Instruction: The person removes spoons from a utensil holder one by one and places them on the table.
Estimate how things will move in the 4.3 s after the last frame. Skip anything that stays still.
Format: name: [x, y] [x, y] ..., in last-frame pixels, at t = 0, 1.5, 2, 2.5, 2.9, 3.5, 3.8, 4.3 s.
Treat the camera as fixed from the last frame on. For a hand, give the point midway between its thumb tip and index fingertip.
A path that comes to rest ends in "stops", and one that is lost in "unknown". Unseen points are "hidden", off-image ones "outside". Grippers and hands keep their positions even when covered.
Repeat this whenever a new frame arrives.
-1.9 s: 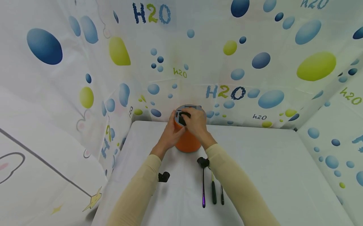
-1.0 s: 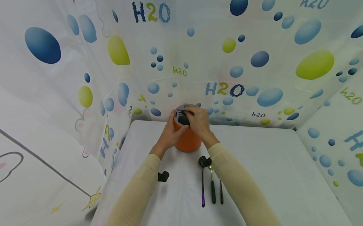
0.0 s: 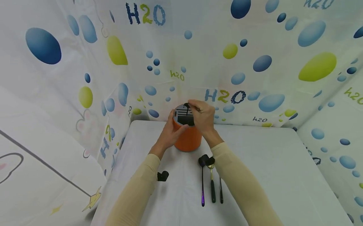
blue long-handled spoon: [187, 109] [187, 109] [188, 108] [190, 109] [195, 114] [198, 121] [202, 127] [204, 135]
right hand: [184, 102] [188, 98] [191, 96] [193, 97] [199, 96] [202, 101] [204, 105] [205, 113]

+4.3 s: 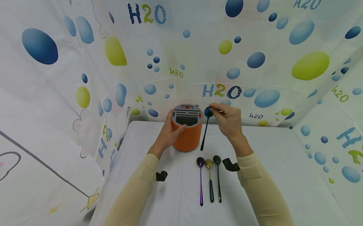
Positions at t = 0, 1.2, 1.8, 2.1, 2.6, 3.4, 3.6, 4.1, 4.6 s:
blue long-handled spoon: [205, 129] [212, 145] [216, 151] [217, 153] [219, 156] [222, 162] [223, 164] [226, 170] [227, 174]
right hand: [206, 107] [210, 123] [212, 129] [213, 131] [214, 134] [217, 140] [218, 142] [220, 147] [222, 151]

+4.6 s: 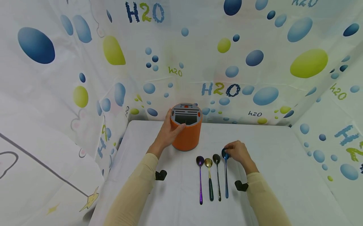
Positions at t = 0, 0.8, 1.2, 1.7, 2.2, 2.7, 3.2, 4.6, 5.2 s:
right hand: [221, 150] [222, 147] [221, 147] [221, 148] [220, 153] [221, 155] [221, 154] [213, 139] [213, 137]

